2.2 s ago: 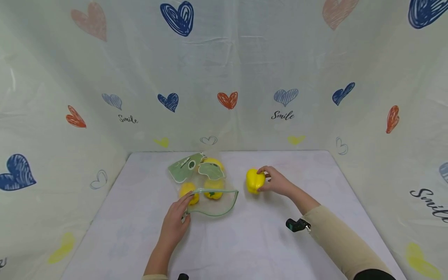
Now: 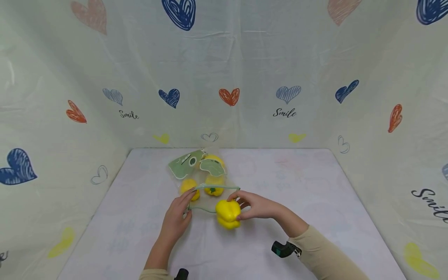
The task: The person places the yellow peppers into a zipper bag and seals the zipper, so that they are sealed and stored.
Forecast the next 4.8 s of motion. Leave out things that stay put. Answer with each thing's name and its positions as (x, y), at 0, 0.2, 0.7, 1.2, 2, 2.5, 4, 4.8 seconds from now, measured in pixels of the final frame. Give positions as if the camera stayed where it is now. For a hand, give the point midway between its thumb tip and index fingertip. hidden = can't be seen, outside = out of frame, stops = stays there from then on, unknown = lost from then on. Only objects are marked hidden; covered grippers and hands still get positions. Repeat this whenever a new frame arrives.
yellow bell pepper: (228, 214) (225, 213) (217, 209) (213, 201) (206, 198) (204, 196) (199, 190) (197, 190)
right hand: (229, 212) (226, 210) (217, 204) (212, 198) (202, 197) (202, 196) (193, 191) (193, 190)

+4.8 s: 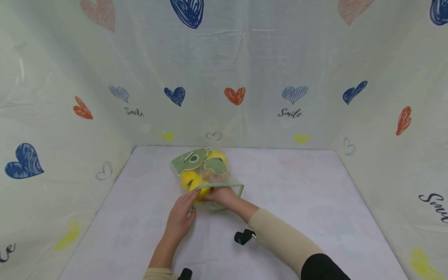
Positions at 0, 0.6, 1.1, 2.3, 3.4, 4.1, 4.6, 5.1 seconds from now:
left hand: (194, 202) (192, 206) (190, 208) (184, 215) stops
right hand: (197, 188) (203, 195) (208, 206) (202, 212) (189, 213) (187, 212) (188, 212) (197, 209)

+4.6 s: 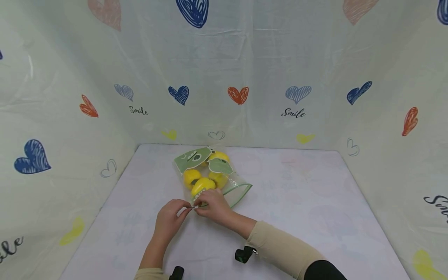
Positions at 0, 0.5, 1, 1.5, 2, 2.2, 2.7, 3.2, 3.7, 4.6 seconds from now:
right hand: (191, 210) (199, 207) (199, 207) (201, 207) (210, 205) (213, 203) (219, 202) (228, 198) (236, 195) (247, 190)

